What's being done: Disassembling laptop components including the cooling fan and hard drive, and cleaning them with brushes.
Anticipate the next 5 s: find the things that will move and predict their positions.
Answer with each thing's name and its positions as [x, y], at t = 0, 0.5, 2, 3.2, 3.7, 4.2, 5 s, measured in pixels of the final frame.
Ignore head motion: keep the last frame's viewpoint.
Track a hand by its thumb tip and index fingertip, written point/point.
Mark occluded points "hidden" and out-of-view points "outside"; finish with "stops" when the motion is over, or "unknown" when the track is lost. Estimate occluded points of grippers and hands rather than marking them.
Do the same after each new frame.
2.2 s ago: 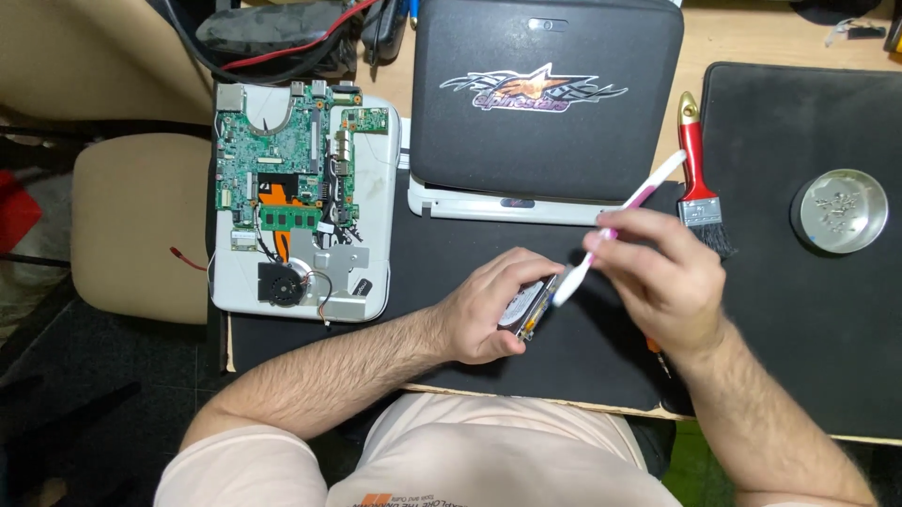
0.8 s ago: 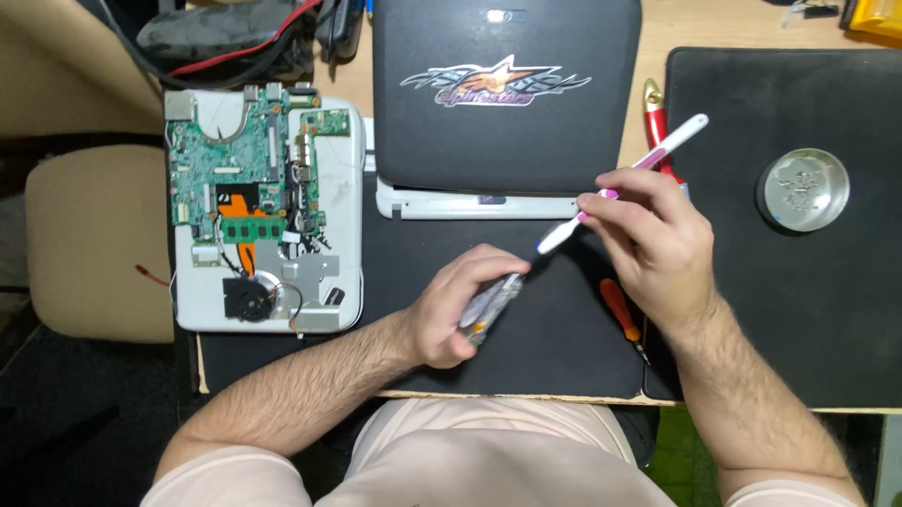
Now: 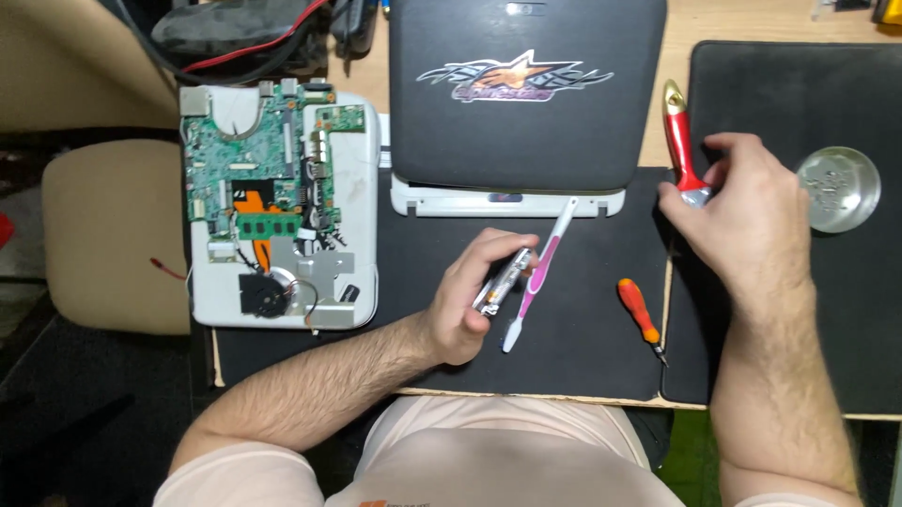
laptop hard drive in metal caddy: [503, 282] [521, 285] [533, 275] [535, 273] [532, 279] [529, 250] [512, 271]
red-handled paintbrush: [684, 166] [690, 296] [731, 244] [726, 238] [704, 246] [700, 157] [690, 177]
left hand: [470, 320]/[530, 242] [509, 325]/[547, 244] [518, 302]/[554, 239] [522, 299]/[555, 239] [525, 303]/[552, 242] [507, 271]/[544, 228] [509, 236]/[527, 234]
right hand: [671, 189]/[709, 147] [644, 321]/[615, 308] [684, 249]/[645, 246] [664, 225]/[644, 224] [629, 230]/[622, 239] [678, 167]/[726, 139] [554, 271]/[551, 242]

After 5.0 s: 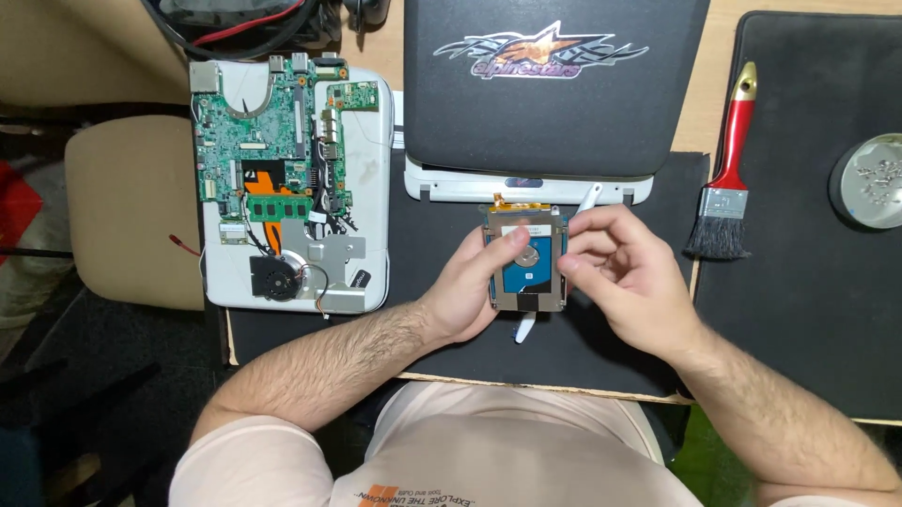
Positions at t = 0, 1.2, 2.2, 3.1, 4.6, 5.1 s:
laptop hard drive in metal caddy: [527, 261] [552, 231] [563, 247] [556, 239] [549, 246] [538, 284]
left hand: [525, 224]/[544, 222] [567, 292]/[545, 192] [561, 289]/[544, 205] [560, 262]/[542, 217] [543, 266]/[518, 192] [494, 303]/[505, 278]
right hand: [572, 262]/[570, 231] [578, 255]/[599, 237] [594, 296]/[639, 156] [577, 284]/[634, 174] [572, 289]/[629, 182] [582, 278]/[582, 263]

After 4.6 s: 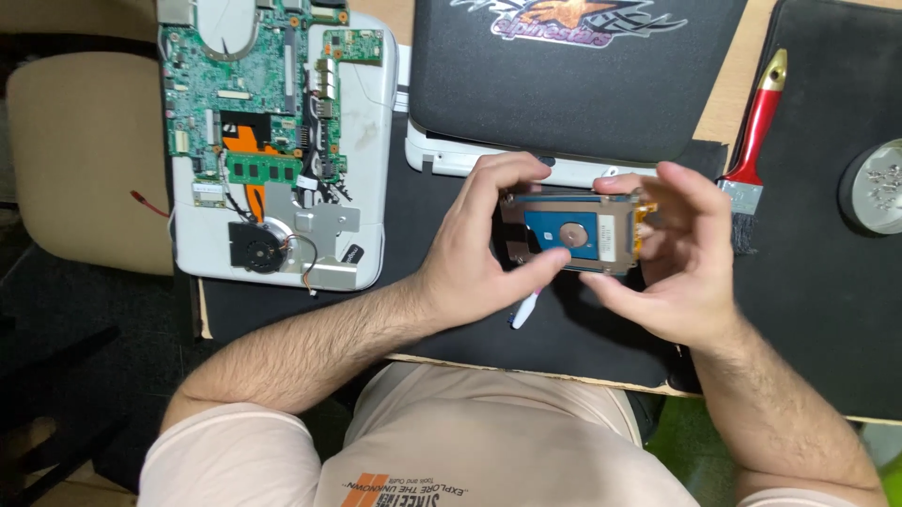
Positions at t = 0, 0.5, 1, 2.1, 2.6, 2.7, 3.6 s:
laptop hard drive in metal caddy: [572, 234] [556, 274] [365, 376] [247, 329] [271, 327] stops
pink and white toothbrush: [527, 306] [527, 306] [527, 306] [527, 306] [527, 306] [618, 292] [865, 212]
left hand: [559, 254]/[541, 172] [509, 293]/[522, 266] [371, 386]/[350, 367] [291, 354]/[278, 341] [559, 298]/[518, 279] [551, 279]/[524, 286] [632, 283]/[622, 284]
right hand: [584, 279]/[663, 170] [596, 269]/[596, 252] [401, 394]/[419, 373] [450, 373]/[456, 365] [664, 318]/[677, 304] [660, 318]/[671, 300] [758, 218]/[791, 190]

